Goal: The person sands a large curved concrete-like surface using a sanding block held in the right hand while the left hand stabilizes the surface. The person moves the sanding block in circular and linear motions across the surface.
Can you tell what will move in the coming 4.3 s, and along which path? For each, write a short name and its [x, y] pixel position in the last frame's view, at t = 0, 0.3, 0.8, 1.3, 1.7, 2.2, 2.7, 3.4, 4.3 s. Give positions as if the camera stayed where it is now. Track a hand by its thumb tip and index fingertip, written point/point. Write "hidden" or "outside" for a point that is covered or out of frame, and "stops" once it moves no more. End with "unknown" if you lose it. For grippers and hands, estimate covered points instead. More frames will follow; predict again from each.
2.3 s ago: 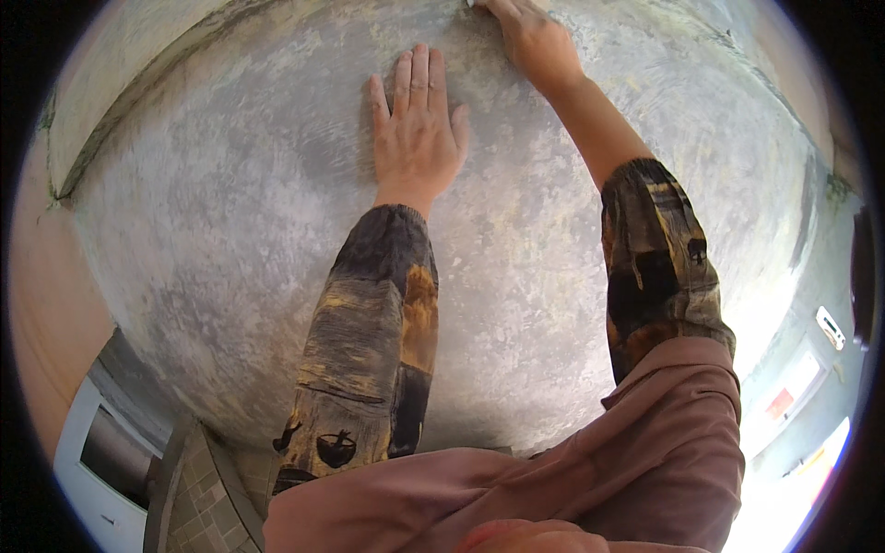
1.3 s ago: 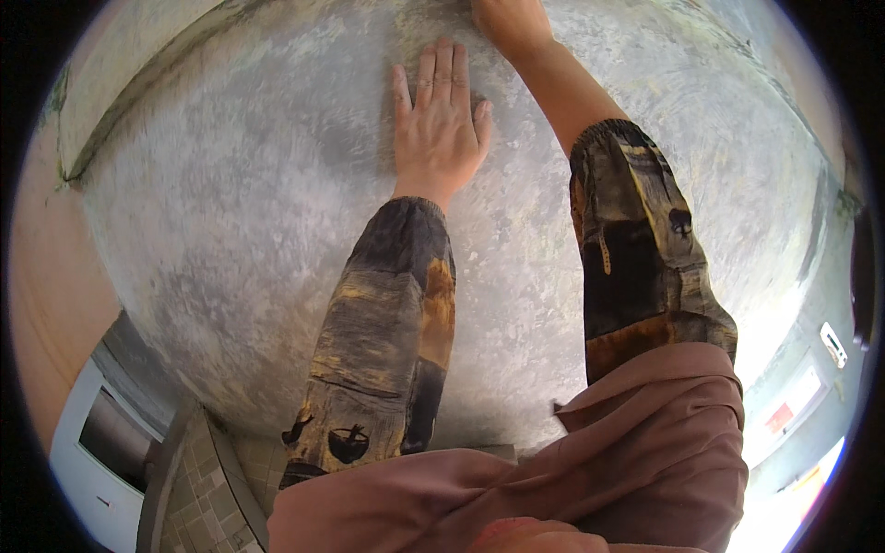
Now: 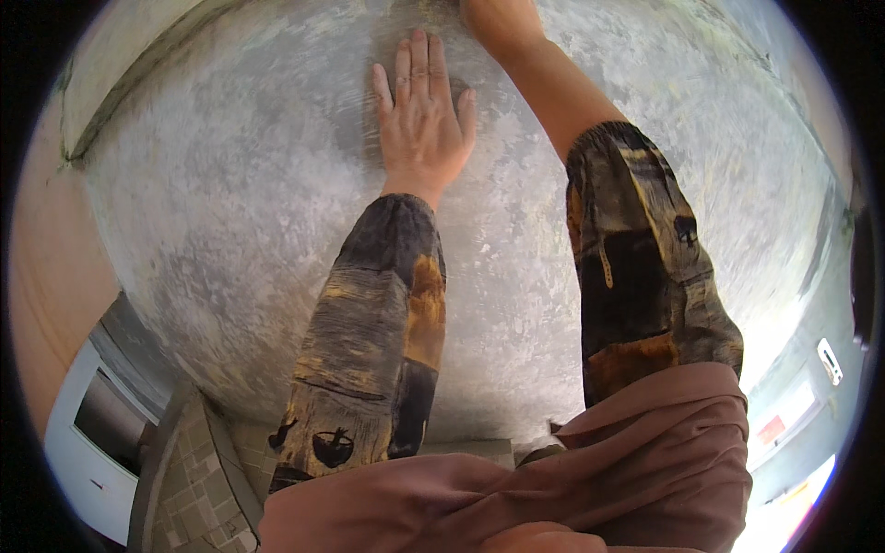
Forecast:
beige sandpaper sheet: hidden hidden hidden hidden hidden hidden [518, 19] [545, 1] [581, 36]
right hand: outside outside outside [455, 4]/outside outside [495, 12]/outside [499, 33]/[487, 7] [532, 33]/[512, 5] [575, 53]/[560, 28]

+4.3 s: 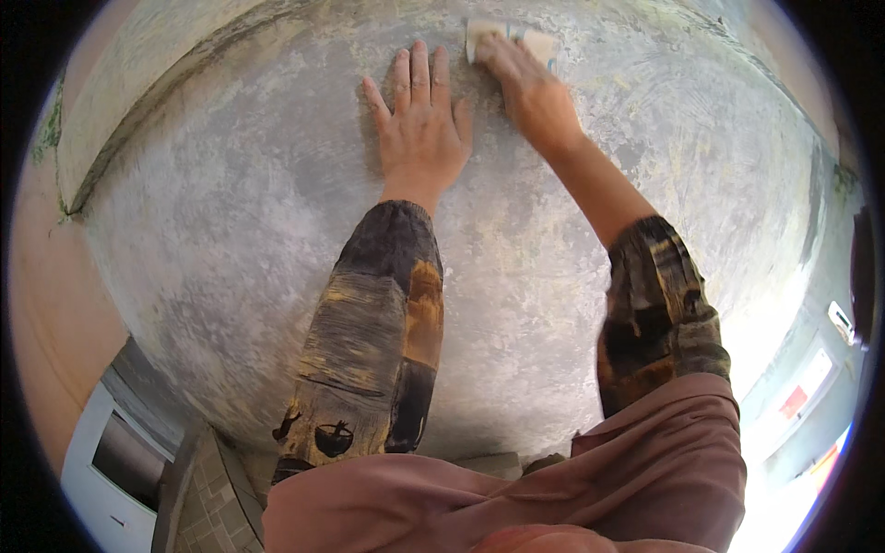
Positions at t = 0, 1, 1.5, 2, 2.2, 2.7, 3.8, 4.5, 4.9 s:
beige sandpaper sheet: [509, 44] [540, 23] [560, 25] [578, 27] [568, 30] hidden [476, 13] hidden hidden
right hand: [507, 63]/[484, 41] [533, 46]/[516, 21] [562, 42]/[550, 17] [557, 43]/[549, 15] [560, 45]/[546, 20] [568, 36]/[562, 9] [482, 21]/[475, 4] [491, 6]/outside [537, 7]/outside

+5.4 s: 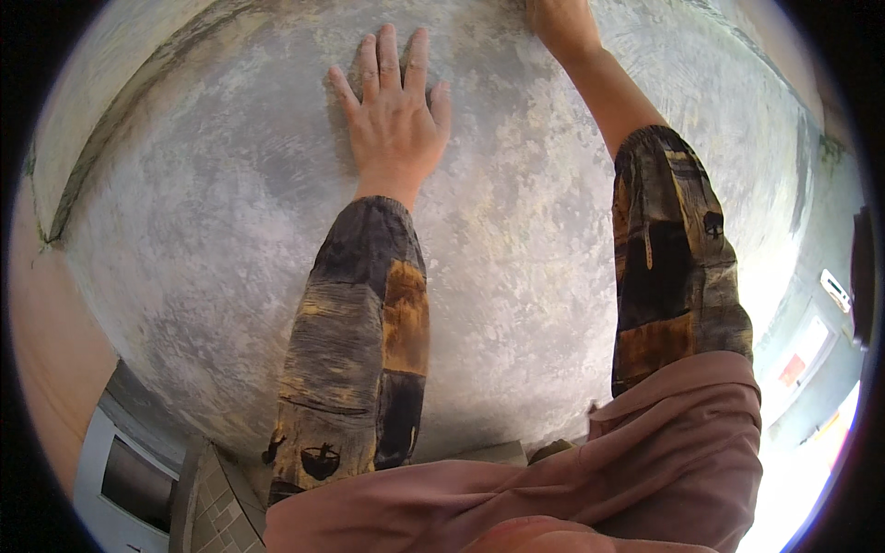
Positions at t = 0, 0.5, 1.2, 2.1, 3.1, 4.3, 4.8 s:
beige sandpaper sheet: hidden [546, 0] [562, 9] [533, 110] [576, 26] [587, 61] [597, 40]
right hand: outside [536, 15]/outside [550, 37]/[537, 12] [522, 134]/[510, 112] [563, 48]/[553, 23] [578, 86]/[567, 64] [587, 69]/[578, 43]

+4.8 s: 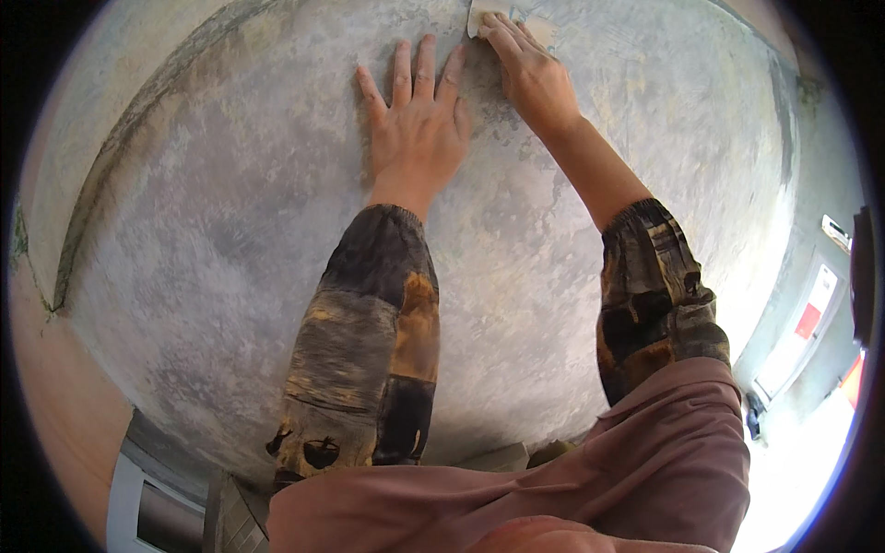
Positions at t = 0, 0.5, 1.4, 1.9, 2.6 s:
beige sandpaper sheet: [509, 24] hidden hidden [507, 42] [511, 16]
right hand: [507, 58]/[488, 33] [491, 23]/outside outside [511, 64]/[486, 41] [511, 38]/[488, 18]

